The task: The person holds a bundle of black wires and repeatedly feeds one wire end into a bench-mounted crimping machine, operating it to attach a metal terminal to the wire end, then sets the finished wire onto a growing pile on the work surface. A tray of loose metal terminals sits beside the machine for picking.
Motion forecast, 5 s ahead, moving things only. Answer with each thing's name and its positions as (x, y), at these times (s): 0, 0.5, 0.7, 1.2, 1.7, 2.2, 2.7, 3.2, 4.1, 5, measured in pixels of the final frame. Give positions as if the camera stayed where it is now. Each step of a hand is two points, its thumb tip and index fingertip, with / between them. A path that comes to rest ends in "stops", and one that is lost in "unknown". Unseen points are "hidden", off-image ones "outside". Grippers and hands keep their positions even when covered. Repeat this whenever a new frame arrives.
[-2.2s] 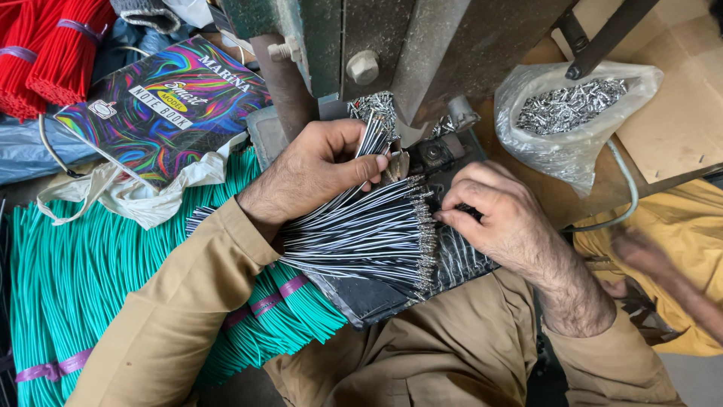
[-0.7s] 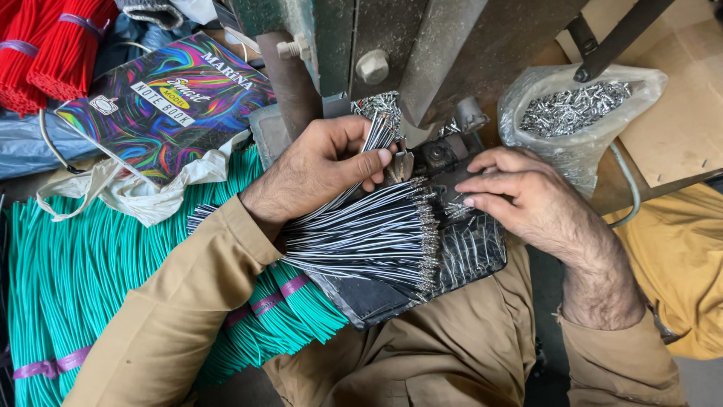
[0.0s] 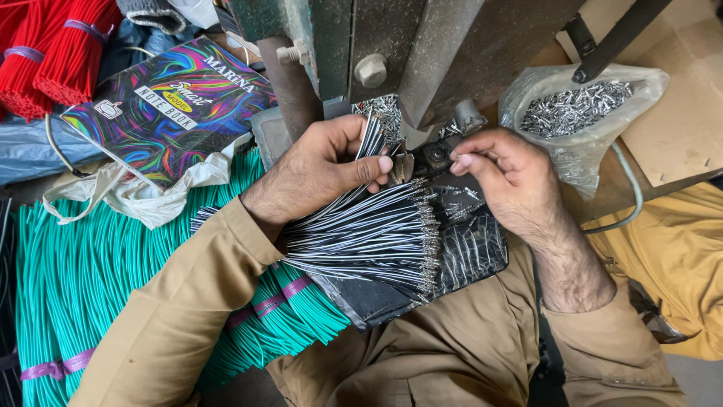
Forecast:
left hand: (389, 165)/(391, 159) (388, 155)/(391, 160) (388, 159)/(388, 163) (397, 181)/(392, 171) (386, 162)/(387, 159) (388, 159)/(390, 163) (383, 161)/(382, 165) (386, 161)/(386, 162) stops
right hand: (467, 156)/(460, 151) (423, 152)/(422, 149) (420, 156)/(418, 149) (441, 178)/(435, 167) (461, 163)/(459, 156) (420, 155)/(417, 148) (423, 165)/(416, 157) (462, 181)/(459, 175) (420, 157)/(421, 154) (468, 192)/(470, 183)

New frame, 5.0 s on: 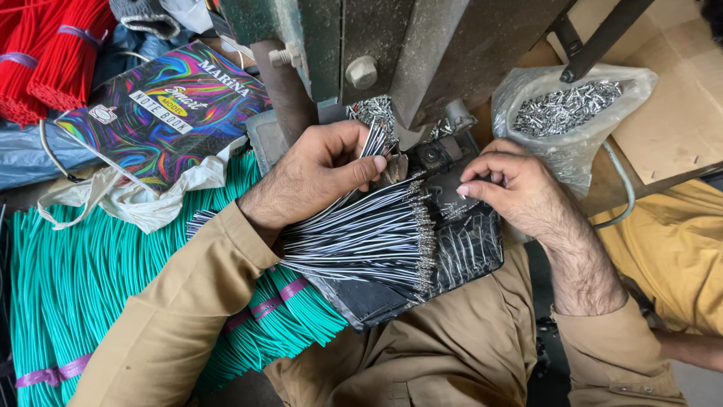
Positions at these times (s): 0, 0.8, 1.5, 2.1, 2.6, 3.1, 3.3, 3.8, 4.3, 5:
left hand: (385, 163)/(379, 169) (381, 164)/(383, 161) (381, 164)/(383, 167) (383, 165)/(381, 166) (382, 164)/(383, 162) (385, 159)/(381, 167) (385, 160)/(380, 168) (390, 181)/(388, 168) (382, 165)/(379, 164) (384, 159)/(382, 166)
right hand: (464, 192)/(465, 183) (453, 157)/(450, 150) (416, 155)/(416, 153) (468, 197)/(466, 182) (461, 176)/(458, 173) (420, 154)/(416, 148) (416, 157)/(415, 153) (442, 187)/(435, 176) (459, 190)/(459, 180) (418, 155)/(416, 148)

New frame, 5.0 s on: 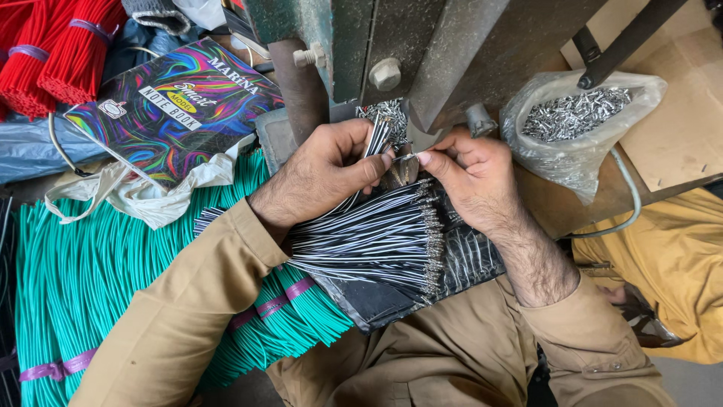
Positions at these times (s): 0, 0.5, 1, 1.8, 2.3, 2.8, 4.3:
right hand: (425, 157)/(423, 151) (424, 163)/(419, 156) (455, 220)/(452, 209) (458, 207)/(453, 199) (459, 193)/(459, 184) (433, 154)/(429, 145) (459, 162)/(454, 154)

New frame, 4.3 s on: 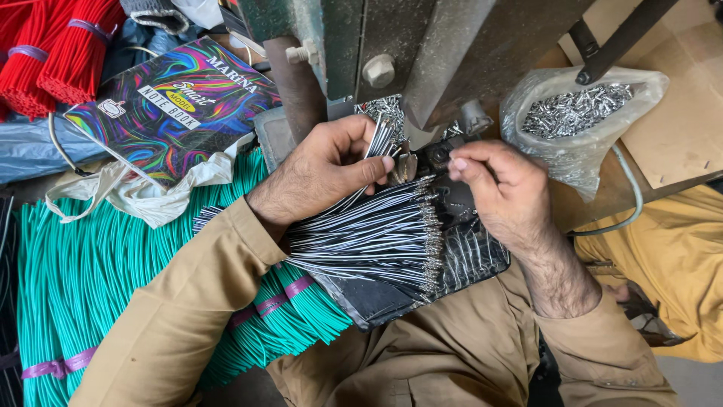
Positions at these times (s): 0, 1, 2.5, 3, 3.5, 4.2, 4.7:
right hand: (459, 160)/(454, 152) (421, 158)/(417, 151) (423, 154)/(422, 149) (425, 163)/(421, 158) (465, 195)/(463, 183) (432, 152)/(425, 147) (421, 154)/(417, 149)

